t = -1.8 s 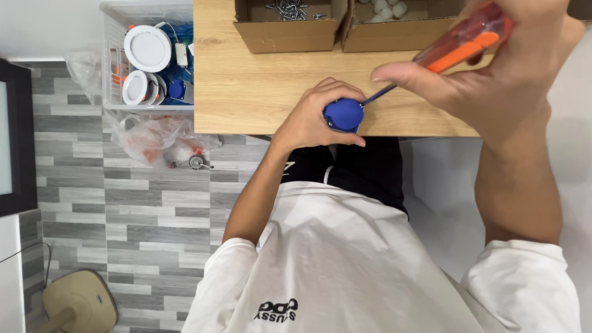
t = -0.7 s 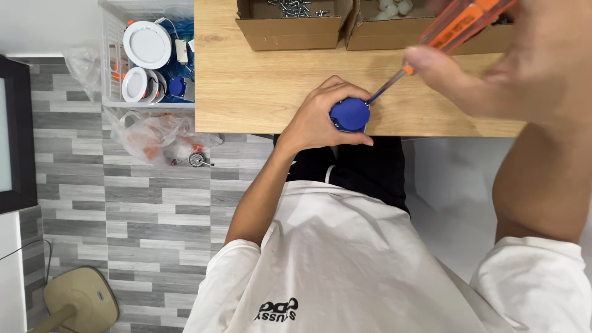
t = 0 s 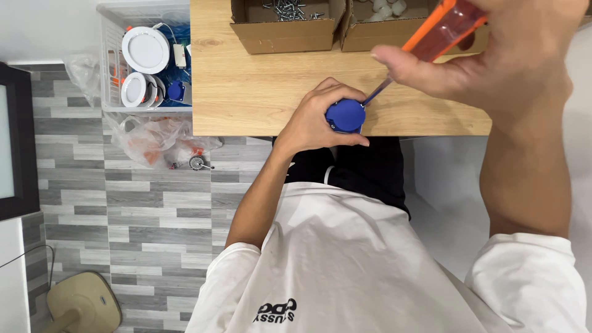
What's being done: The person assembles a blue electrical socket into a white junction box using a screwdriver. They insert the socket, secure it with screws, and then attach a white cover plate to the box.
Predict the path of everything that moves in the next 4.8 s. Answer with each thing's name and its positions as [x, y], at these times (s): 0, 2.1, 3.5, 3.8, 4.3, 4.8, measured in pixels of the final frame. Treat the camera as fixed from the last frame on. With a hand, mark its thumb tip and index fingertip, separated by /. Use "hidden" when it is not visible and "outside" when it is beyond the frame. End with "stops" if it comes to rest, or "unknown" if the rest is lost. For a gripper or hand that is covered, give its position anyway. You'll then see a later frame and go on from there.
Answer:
orange-handled screwdriver: [429, 43] [423, 38] [421, 49] [414, 53] [426, 59] [425, 56]
right hand: [371, 50]/[447, 36] [386, 54]/[422, 20] [386, 83]/[410, 24] [363, 81]/[433, 51] [399, 95]/[408, 23] [407, 87]/[391, 12]

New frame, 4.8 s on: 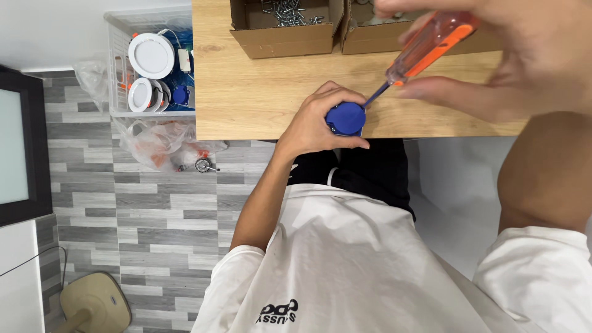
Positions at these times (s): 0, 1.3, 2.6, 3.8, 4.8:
blue socket in white junction box: [346, 119] [345, 120] [342, 117] [347, 106] [340, 109]
orange-handled screwdriver: [420, 56] [417, 55] [448, 65] outside [445, 47]
left hand: [368, 148]/[366, 104] [368, 148]/[365, 104] [365, 129]/[347, 92] [370, 113]/[348, 81] [328, 22]/outside
right hand: [403, 86]/[385, 12] [392, 98]/[399, 53] [515, 67]/[473, 80] [377, 7]/outside [483, 63]/[528, 63]

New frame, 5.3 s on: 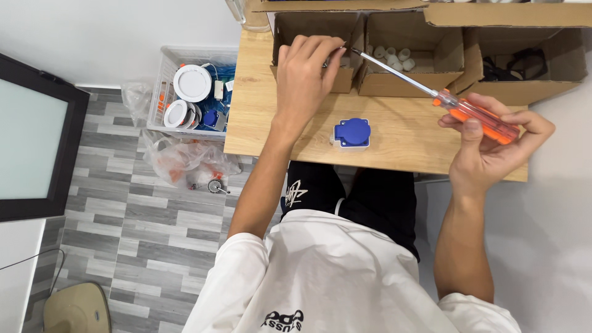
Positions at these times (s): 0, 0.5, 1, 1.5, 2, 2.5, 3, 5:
blue socket in white junction box: [352, 132] [352, 132] [352, 132] [352, 132] [352, 132] [352, 132] [350, 139] [349, 151]
orange-handled screwdriver: [448, 100] [424, 150] [407, 170] [399, 178] [396, 185] [451, 205] [471, 147] hidden
small metal screw: [347, 47] [322, 97] [320, 127] [318, 141] [315, 152] [342, 201] [372, 153] hidden
left hand: [341, 49]/[341, 45] [320, 103]/[321, 92] [317, 130]/[320, 124] [315, 143]/[318, 137] [313, 154]/[317, 150] [333, 167]/[340, 150] [353, 149]/[365, 127] [361, 180]/[364, 138]
right hand: [474, 116]/[508, 120] [455, 170]/[478, 163] [437, 192]/[450, 185] [425, 199]/[441, 194] [420, 202]/[434, 204] [491, 215]/[540, 192] [520, 151]/[514, 119] unknown

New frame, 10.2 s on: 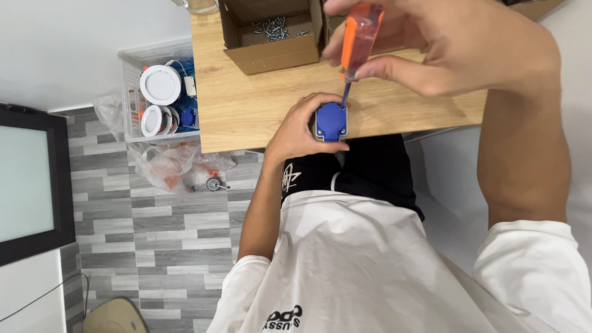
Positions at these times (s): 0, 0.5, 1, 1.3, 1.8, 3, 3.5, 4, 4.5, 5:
blue socket in white junction box: [331, 121] [330, 122] [330, 122] [329, 122] [330, 122] [330, 122] [330, 123] [330, 125] [330, 115] [335, 95]
orange-handled screwdriver: [356, 51] [362, 47] [362, 48] [363, 50] [366, 59] [373, 61] [430, 39] [397, 76] [405, 84] [397, 86]
left hand: [349, 150]/[342, 103] [348, 150]/[341, 104] [349, 150]/[342, 105] [348, 150]/[341, 105] [348, 150]/[341, 104] [348, 148]/[340, 101] [350, 147]/[342, 108] [352, 143]/[343, 106] [345, 137]/[328, 97] [346, 121]/[319, 87]
right hand: [362, 68]/[329, 15] [321, 58]/[367, 14] [354, 80]/[351, 21] [329, 57]/[348, 14] [357, 82]/[346, 45] [318, 98]/[364, 72] [367, 34]/[412, 49] [362, 80]/[392, 75] [368, 92]/[381, 78] [369, 101]/[375, 79]

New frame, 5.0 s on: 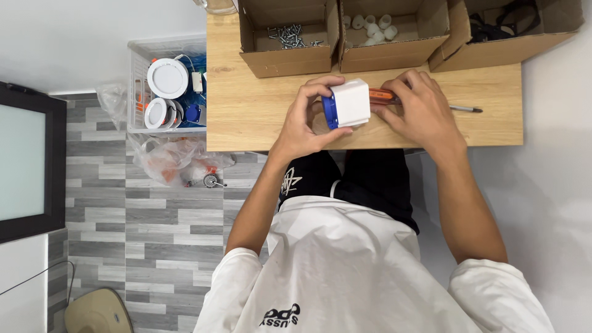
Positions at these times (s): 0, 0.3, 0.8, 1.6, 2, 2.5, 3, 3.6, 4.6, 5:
left hand: [354, 130]/[331, 95] [351, 123]/[334, 103] [358, 144]/[346, 85] [351, 135]/[343, 85] [352, 131]/[347, 90] [350, 129]/[340, 77] [351, 130]/[338, 78] [348, 126]/[343, 86] [351, 130]/[349, 85] [350, 130]/[348, 88]
right hand: [376, 113]/[385, 91] [381, 102]/[375, 78] [362, 126]/[366, 92] [360, 134]/[366, 86] [367, 123]/[364, 79] [360, 134]/[370, 80] [361, 130]/[366, 90] [374, 120]/[365, 78] [361, 120]/[357, 88] [359, 120]/[360, 79]

